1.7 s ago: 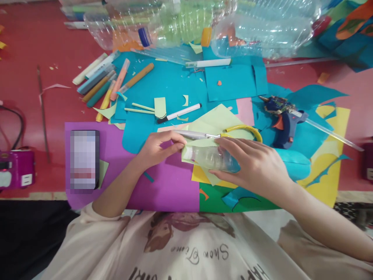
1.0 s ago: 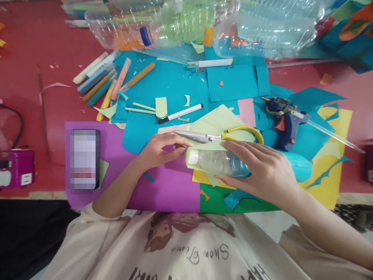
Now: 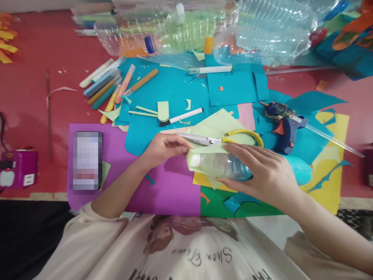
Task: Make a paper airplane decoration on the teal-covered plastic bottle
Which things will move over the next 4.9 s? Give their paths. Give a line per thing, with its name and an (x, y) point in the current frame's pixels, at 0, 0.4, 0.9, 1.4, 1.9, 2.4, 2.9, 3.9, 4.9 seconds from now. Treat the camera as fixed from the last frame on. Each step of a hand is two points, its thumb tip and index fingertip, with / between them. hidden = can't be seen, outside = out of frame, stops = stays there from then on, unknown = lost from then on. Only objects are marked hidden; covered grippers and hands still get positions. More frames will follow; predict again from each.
teal-covered plastic bottle: (246, 167) (248, 158) (243, 152) (242, 147) (248, 128) (224, 70) (220, 75) stops
light green paper strip: (189, 159) (188, 146) (186, 145) (184, 137) (177, 124) (158, 113) (155, 107) (176, 119) (200, 141)
white marker with black tip: (182, 116) (182, 116) (182, 116) (182, 116) (182, 116) (182, 116) (178, 120) (232, 132) (237, 117)
black marker cap: (165, 123) (165, 123) (165, 123) hidden hidden hidden hidden (218, 130) (227, 107)
red and yellow scissors: (222, 141) (222, 141) (222, 141) (222, 141) (222, 141) (222, 141) (222, 141) (226, 124) (227, 114)
left hand: (193, 149)/(191, 150) (188, 152)/(189, 137) (187, 137)/(189, 137) (184, 147)/(184, 137) (173, 131)/(177, 126) (152, 117)/(149, 106) (153, 114)/(149, 106) (166, 128)/(171, 118) (194, 154)/(199, 151)
right hand: (218, 173)/(223, 149) (219, 157)/(220, 141) (215, 154)/(216, 137) (217, 147)/(214, 131) (203, 135)/(200, 111) (190, 91)/(187, 58) (178, 120)/(179, 121) (227, 131)/(222, 126) (228, 114)/(226, 116)

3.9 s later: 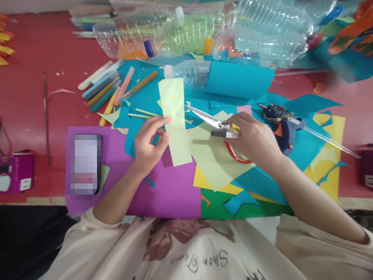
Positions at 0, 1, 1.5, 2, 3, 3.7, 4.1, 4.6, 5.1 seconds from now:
teal-covered plastic bottle: (220, 78) (220, 78) (220, 78) (220, 78) (240, 151) (242, 153) (241, 153) (242, 153) (238, 153)
light green paper strip: (176, 122) (200, 143) (200, 142) (195, 142) (178, 132) (182, 141) (180, 138) (179, 136) (181, 134)
white marker with black tip: (232, 135) (238, 120) (239, 123) (235, 137) stops
black marker cap: (218, 133) (228, 110) (226, 115) (211, 134) stops
red and yellow scissors: (226, 127) (228, 117) stops
left hand: (167, 131)/(171, 121) (194, 157)/(200, 153) (198, 162)/(203, 158) (191, 147)/(193, 132) (176, 137)/(179, 117) (182, 137)/(183, 132) (181, 145)/(184, 130) (181, 147)/(186, 127) (179, 142)/(186, 119)
right hand: (227, 133)/(222, 128) (228, 117)/(226, 119) (227, 121)/(222, 122) (225, 109)/(225, 94) (258, 168)/(262, 138) (257, 170)/(266, 142) (255, 171)/(265, 142) (253, 172)/(268, 143) (247, 174)/(263, 146)

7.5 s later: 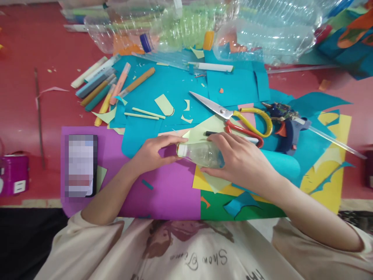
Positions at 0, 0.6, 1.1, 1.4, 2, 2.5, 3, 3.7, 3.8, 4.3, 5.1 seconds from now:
teal-covered plastic bottle: (239, 159) (238, 160) (237, 160) (238, 160) (239, 162) (238, 164) (238, 165) (238, 163) (238, 163) (238, 163) (240, 168)
left hand: (182, 158)/(186, 143) (178, 155)/(187, 144) (179, 157)/(188, 144) (173, 149)/(174, 149) (182, 144)/(174, 147) (184, 144)/(174, 148) (178, 147)/(171, 156) (179, 145)/(172, 155) (180, 146)/(172, 155) (181, 148)/(174, 155) (184, 154)/(175, 148)
right hand: (197, 166)/(206, 143) (197, 163)/(206, 144) (196, 163)/(208, 148) (197, 162)/(207, 146) (202, 161)/(210, 146) (200, 161)/(209, 147) (199, 164)/(207, 148) (199, 164)/(207, 149) (199, 164)/(209, 149) (199, 165)/(209, 148) (201, 166)/(207, 152)

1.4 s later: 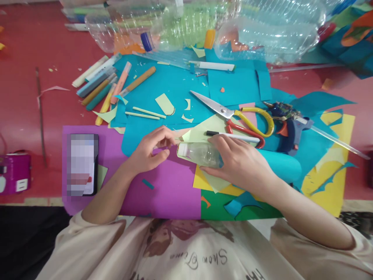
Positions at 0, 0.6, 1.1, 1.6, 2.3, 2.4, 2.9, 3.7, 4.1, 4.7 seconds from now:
teal-covered plastic bottle: (239, 160) (240, 162) (239, 164) (239, 164) (239, 163) (239, 163) (239, 162) (241, 168) (247, 155) (228, 66)
light green paper strip: (178, 150) (181, 148) (180, 149) (179, 151) (180, 151) (180, 151) (181, 149) (182, 152) (177, 132) (179, 137)
left hand: (174, 149)/(175, 148) (183, 144)/(175, 147) (184, 143)/(174, 148) (179, 146)/(171, 155) (180, 145)/(173, 154) (181, 146)/(173, 154) (182, 148)/(174, 154) (185, 154)/(175, 148) (177, 140)/(171, 137) (173, 138)/(169, 135)
right hand: (198, 162)/(208, 145) (203, 160)/(211, 146) (200, 160)/(210, 146) (199, 164)/(207, 148) (200, 164)/(208, 149) (200, 164)/(209, 149) (200, 164)/(210, 148) (202, 166)/(208, 152) (204, 159)/(205, 125) (188, 87)/(184, 52)

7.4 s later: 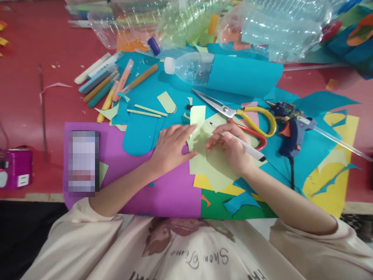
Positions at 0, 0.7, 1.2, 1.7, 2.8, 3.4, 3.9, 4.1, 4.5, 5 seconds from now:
white marker with black tip: (240, 143) (240, 159) (245, 147) (232, 149) (221, 144) (219, 145) (219, 147) (220, 147) (221, 148) (225, 148)
left hand: (196, 152)/(196, 127) (196, 153)/(192, 133) (207, 183)/(209, 166) (196, 160)/(202, 160) (194, 159)/(202, 154) (193, 161)/(202, 154) (194, 161)/(201, 154) (194, 161)/(196, 157) (194, 161)/(200, 155) (193, 162)/(202, 155)
right hand: (222, 132)/(216, 136) (218, 154)/(219, 160) (225, 140)/(223, 145) (217, 143)/(211, 140) (204, 141)/(206, 144) (204, 141)/(205, 143) (203, 145)/(200, 145) (204, 145)/(203, 150) (203, 144)/(203, 151) (208, 143)/(209, 152)

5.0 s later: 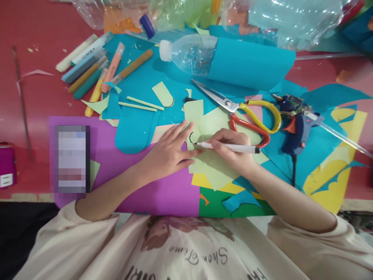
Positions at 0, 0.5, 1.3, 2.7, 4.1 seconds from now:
right hand: (208, 141)/(208, 150) (206, 142)/(208, 151) (206, 139)/(204, 141) (214, 136)/(216, 143) (214, 143)/(217, 151)

